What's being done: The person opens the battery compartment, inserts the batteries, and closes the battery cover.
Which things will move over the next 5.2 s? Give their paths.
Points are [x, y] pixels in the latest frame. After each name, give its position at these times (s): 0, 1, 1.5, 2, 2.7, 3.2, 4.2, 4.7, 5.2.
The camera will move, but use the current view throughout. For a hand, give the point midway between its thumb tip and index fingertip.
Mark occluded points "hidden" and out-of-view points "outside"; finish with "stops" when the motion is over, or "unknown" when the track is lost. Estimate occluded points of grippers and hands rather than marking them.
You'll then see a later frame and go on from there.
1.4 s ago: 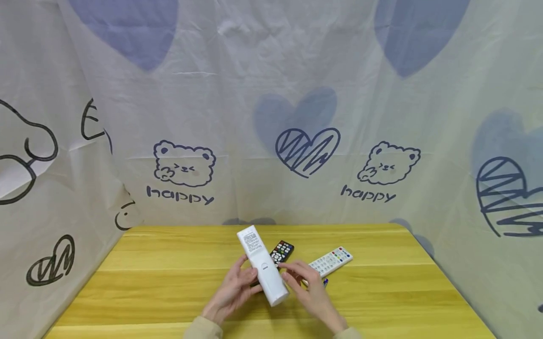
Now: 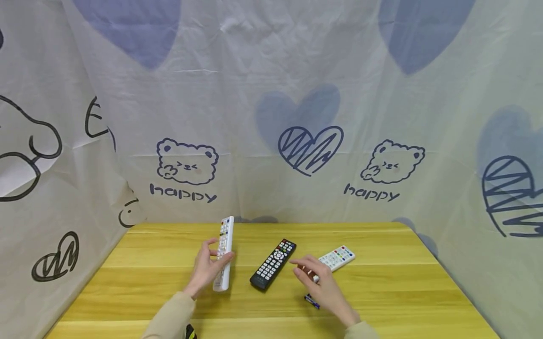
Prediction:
long white remote control: [224, 254] [207, 260] stops
left hand: [225, 242] [209, 251] [209, 254] [211, 250] [264, 258] [275, 262] [273, 259] [271, 257] [268, 255]

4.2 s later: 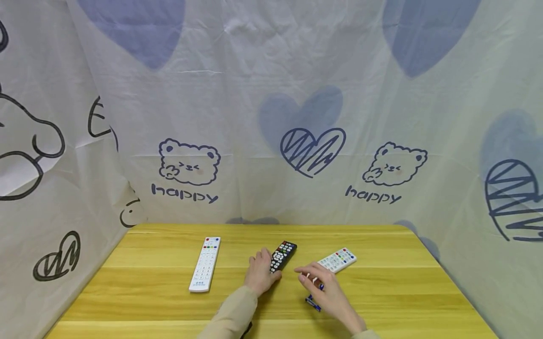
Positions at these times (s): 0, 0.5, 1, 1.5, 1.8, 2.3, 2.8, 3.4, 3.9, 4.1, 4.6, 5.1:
black remote control: [277, 263] [275, 263] [274, 262] [272, 267] [270, 270] [266, 274] [266, 275] [266, 274] [269, 276] stops
left hand: [274, 260] [272, 259] [269, 256] [269, 257] [267, 259] [264, 261] [262, 259] [259, 261] [261, 262] stops
right hand: [295, 268] [294, 268] [294, 268] [293, 268] [291, 269] [291, 271] [290, 271] [290, 272] [286, 277] [282, 279] [273, 280] [271, 285]

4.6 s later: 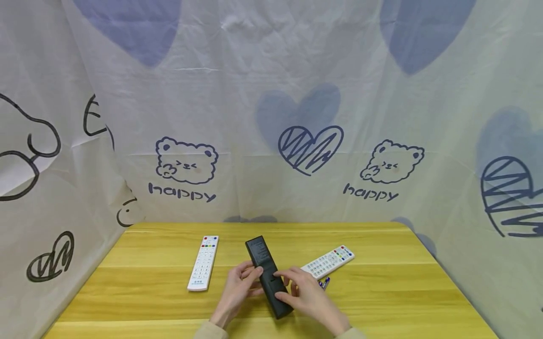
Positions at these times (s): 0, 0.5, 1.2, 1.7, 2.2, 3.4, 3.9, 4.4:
black battery cover: [277, 292] [276, 293] [278, 294] [278, 293] [278, 291] [296, 298] stops
right hand: [271, 278] [270, 283] [273, 287] [273, 285] [275, 281] [290, 285] [292, 286] [308, 274]

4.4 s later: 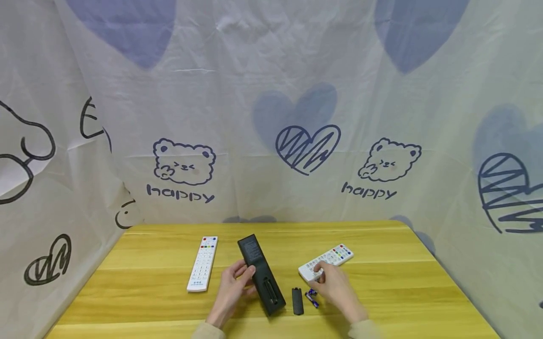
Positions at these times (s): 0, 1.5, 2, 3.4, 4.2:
blue battery: hidden [327, 281] [331, 279] [295, 274] [274, 287]
right hand: [307, 273] [320, 279] [324, 279] [290, 269] [270, 281]

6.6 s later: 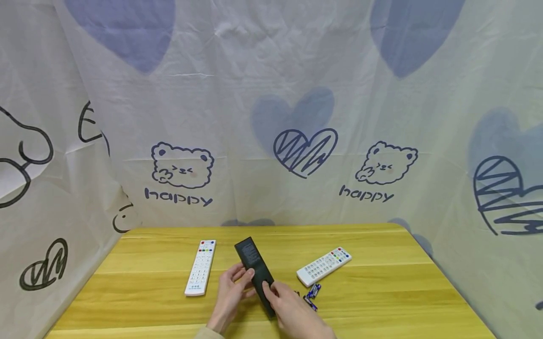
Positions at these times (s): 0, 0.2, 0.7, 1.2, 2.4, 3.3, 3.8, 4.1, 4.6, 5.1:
blue battery: [316, 290] [316, 290] [316, 290] [316, 290] hidden hidden [310, 295] [302, 289] [299, 281] [286, 280]
right hand: [266, 290] [267, 290] [268, 290] [270, 284] [307, 299] [305, 299] [304, 293] [295, 280] [292, 273] [286, 275]

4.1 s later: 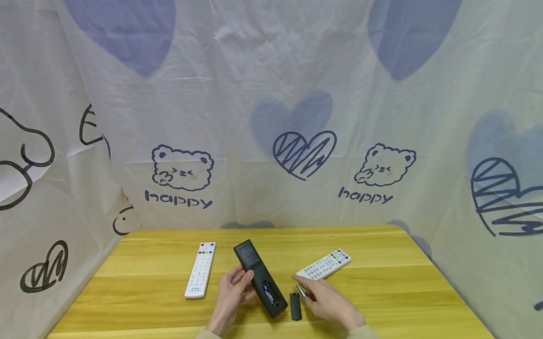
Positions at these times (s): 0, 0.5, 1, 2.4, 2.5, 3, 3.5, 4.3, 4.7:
blue battery: [301, 290] [298, 283] [286, 281] [274, 294] [275, 295] [275, 296] stops
right hand: [295, 281] [292, 274] [285, 276] [276, 296] [276, 295] [277, 298] stops

